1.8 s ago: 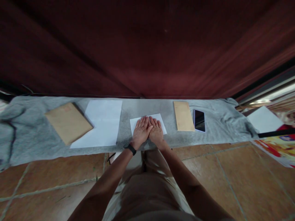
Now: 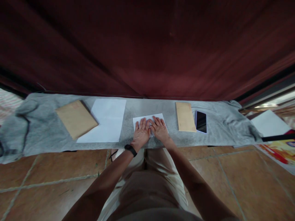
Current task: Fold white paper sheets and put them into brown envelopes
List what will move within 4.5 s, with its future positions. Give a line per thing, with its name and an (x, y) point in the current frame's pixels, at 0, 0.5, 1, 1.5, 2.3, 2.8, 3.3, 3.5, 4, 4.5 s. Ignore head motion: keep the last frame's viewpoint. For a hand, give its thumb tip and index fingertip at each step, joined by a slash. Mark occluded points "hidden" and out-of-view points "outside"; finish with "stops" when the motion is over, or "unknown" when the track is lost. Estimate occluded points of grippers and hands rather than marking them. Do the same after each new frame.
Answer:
folded white paper sheet: (150, 126) (150, 126) (150, 126) (149, 126) (149, 126) (149, 126) (150, 125) (149, 125) (149, 125) (151, 119)
left hand: (149, 130)/(149, 122) (149, 129)/(150, 121) (149, 125)/(150, 117) (143, 126)/(142, 117) (143, 126)/(140, 118) (137, 128)/(133, 119) (149, 135)/(149, 126) (146, 136)/(145, 127) (145, 136)/(143, 127) (144, 134)/(141, 124)
right hand: (151, 127)/(149, 121) (154, 136)/(151, 131) (154, 137)/(151, 132) (154, 132)/(150, 126) (154, 123)/(154, 117) (162, 123)/(164, 117) (152, 128)/(152, 121) (157, 128)/(157, 121) (164, 124)/(164, 122) (163, 117)/(163, 120)

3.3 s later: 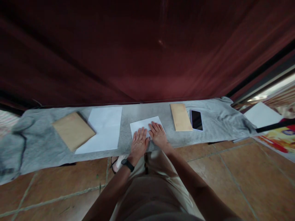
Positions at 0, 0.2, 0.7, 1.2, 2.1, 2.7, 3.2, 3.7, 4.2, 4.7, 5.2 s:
folded white paper sheet: (147, 129) (146, 129) (147, 129) (147, 123) (147, 133) (147, 129) (147, 128) (147, 126) stops
left hand: (148, 139)/(146, 130) (144, 140)/(142, 131) (143, 140)/(140, 131) (142, 139)/(138, 129) (138, 146)/(143, 141) (137, 142)/(139, 141) (136, 131)/(138, 133) (136, 129)/(137, 131) (137, 127)/(137, 131) (137, 125)/(137, 128) (137, 125)/(136, 127)
right hand: (150, 132)/(149, 125) (154, 131)/(154, 124) (161, 126)/(161, 124) (159, 119)/(159, 122) (151, 146)/(148, 145) (157, 140)/(155, 139) (157, 131)/(157, 132) (156, 128)/(157, 128) (156, 125)/(157, 125) (155, 122)/(157, 123) (155, 122)/(157, 120)

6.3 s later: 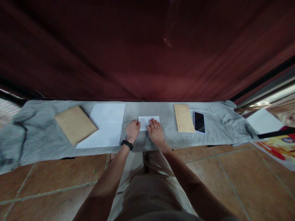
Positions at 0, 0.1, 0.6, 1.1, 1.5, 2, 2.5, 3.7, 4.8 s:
left hand: (139, 123)/(138, 125) (139, 123)/(137, 125) (139, 123)/(137, 124) (148, 126)/(147, 121) (150, 132)/(148, 124) (146, 135)/(146, 127) (146, 135)/(146, 126) (149, 126)/(146, 118) (144, 127)/(142, 119)
right hand: (148, 127)/(150, 121) (149, 127)/(150, 121) (149, 128)/(150, 121) (150, 128)/(150, 121) (150, 129)/(150, 121) (144, 127)/(142, 122) (149, 128)/(149, 121) (154, 128)/(156, 121) (147, 128)/(147, 121)

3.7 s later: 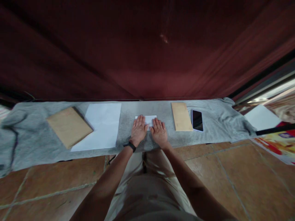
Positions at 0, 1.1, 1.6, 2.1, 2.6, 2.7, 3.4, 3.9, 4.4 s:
left hand: (147, 125)/(144, 118) (141, 127)/(139, 118) (140, 127)/(137, 119) (138, 124)/(137, 118) unknown
right hand: (151, 128)/(153, 120) (144, 128)/(144, 121) (155, 127)/(157, 120) (157, 127)/(159, 121) (154, 133)/(153, 124) (153, 133)/(150, 124) (156, 128)/(154, 128) (158, 132)/(155, 126) (148, 132)/(148, 125)

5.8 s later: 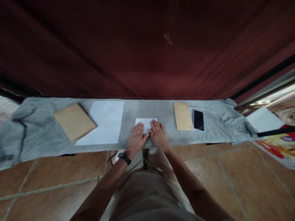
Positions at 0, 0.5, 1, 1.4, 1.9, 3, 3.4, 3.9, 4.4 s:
left hand: (147, 135)/(144, 126) (157, 127)/(154, 120) (152, 131)/(150, 122) (147, 131)/(147, 123) (143, 133)/(142, 124) (149, 141)/(150, 132) (148, 142)/(147, 133) (147, 145)/(146, 137) (147, 145)/(146, 136)
right hand: (150, 131)/(151, 123) (153, 133)/(152, 123) (153, 131)/(152, 123) (153, 130)/(153, 123) (156, 131)/(157, 123) (155, 127)/(154, 121) (145, 132)/(142, 127) (139, 132)/(136, 128) (138, 127)/(136, 122)

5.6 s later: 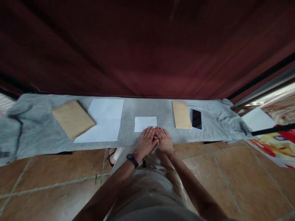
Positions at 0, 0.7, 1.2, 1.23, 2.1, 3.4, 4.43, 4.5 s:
left hand: (158, 140)/(155, 130) (159, 133)/(158, 125) (159, 128)/(158, 120) (159, 128)/(158, 120) (150, 126)/(149, 118) (153, 143)/(152, 132) (141, 139)/(138, 130) (139, 137)/(138, 129)

